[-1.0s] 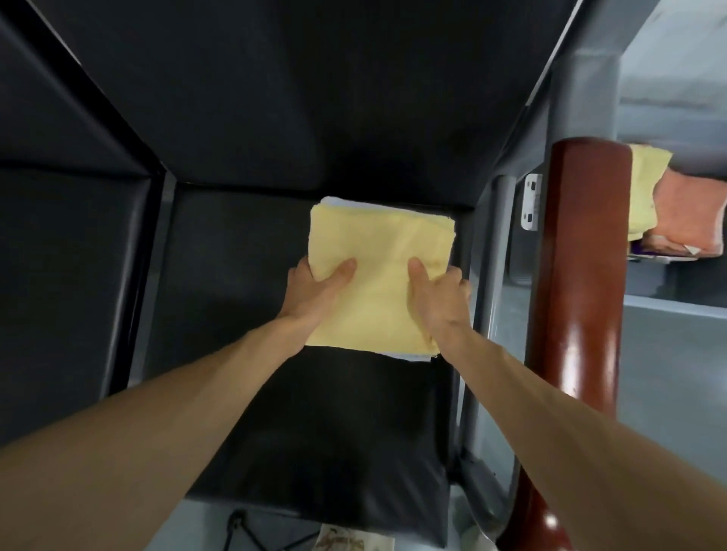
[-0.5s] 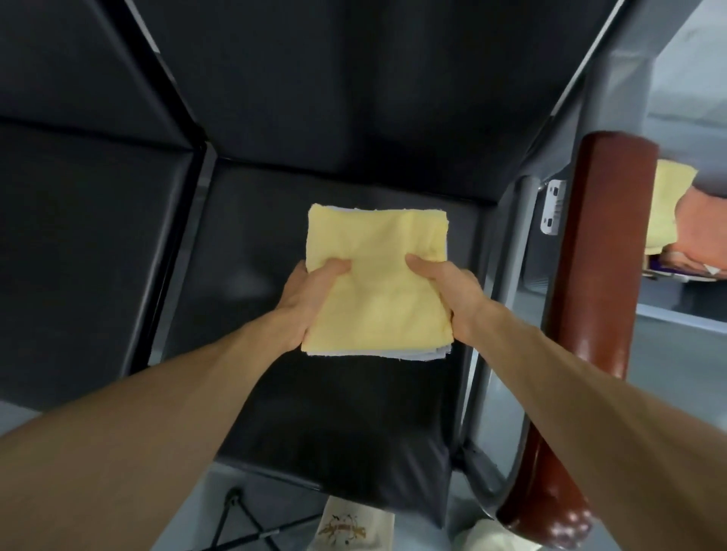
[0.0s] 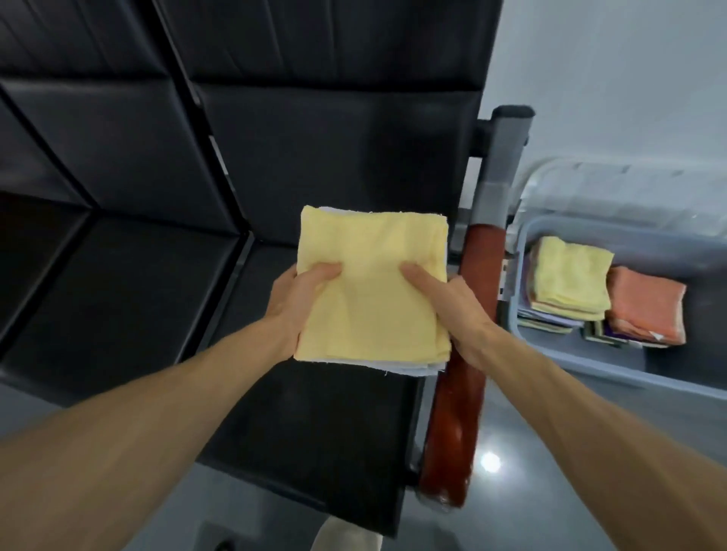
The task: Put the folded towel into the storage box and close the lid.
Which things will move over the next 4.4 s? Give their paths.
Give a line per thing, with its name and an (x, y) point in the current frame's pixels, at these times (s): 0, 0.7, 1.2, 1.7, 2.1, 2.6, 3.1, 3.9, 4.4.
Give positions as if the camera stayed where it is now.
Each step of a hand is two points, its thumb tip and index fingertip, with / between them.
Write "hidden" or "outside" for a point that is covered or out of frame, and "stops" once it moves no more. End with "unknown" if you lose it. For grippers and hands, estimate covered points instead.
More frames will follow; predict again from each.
folded towel stack with yellow top: (373, 289) outside (713, 228) outside (707, 279) (656, 298) (658, 301) (670, 294) (670, 294)
white plastic box lid: (636, 193) (636, 193) (636, 193) (636, 193) (636, 193) (636, 193) (636, 193) (636, 193) (633, 208)
left hand: (342, 269)/(335, 269) outside/(706, 278) (701, 198)/(657, 201) outside/(691, 236) (689, 265)/(679, 277) (635, 284)/(622, 287) (647, 285)/(617, 285) (654, 170)/(638, 165) (618, 183)/(608, 180)
right hand: (399, 262)/(417, 276) outside outside/(720, 230) outside outside/(711, 283) (673, 287)/(684, 296) (677, 302)/(690, 301) (715, 189)/(698, 182) (669, 186)/(665, 187)

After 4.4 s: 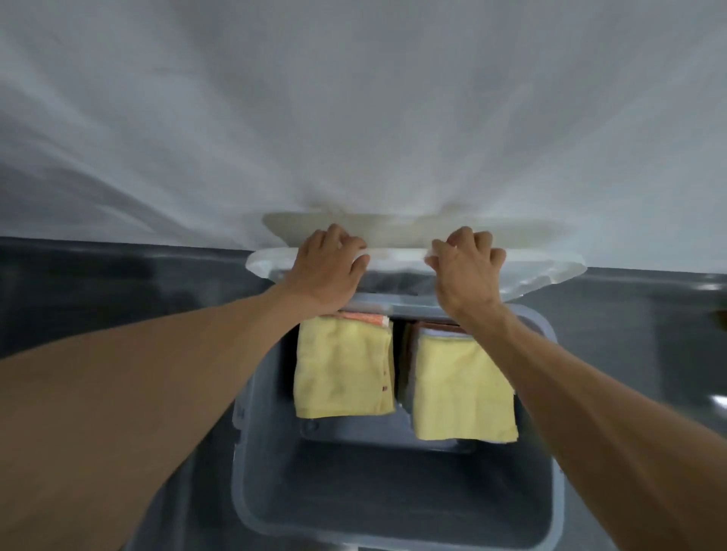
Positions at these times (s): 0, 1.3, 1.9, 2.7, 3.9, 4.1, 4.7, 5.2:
white plastic box lid: (411, 270) (414, 420) (401, 401) (402, 414) (410, 419) stops
left hand: (362, 255)/(361, 238) (346, 550)/(336, 507) outside/(315, 535) (229, 455)/(237, 460) (255, 437)/(232, 405) (253, 438)/(234, 404) (305, 441)/(300, 394) (464, 475)/(462, 399)
right hand: (438, 255)/(440, 248) outside/(443, 521) outside/(418, 548) (309, 443)/(300, 399) (300, 429)/(276, 383) (301, 431)/(275, 383) (380, 435)/(369, 407) (549, 434)/(591, 420)

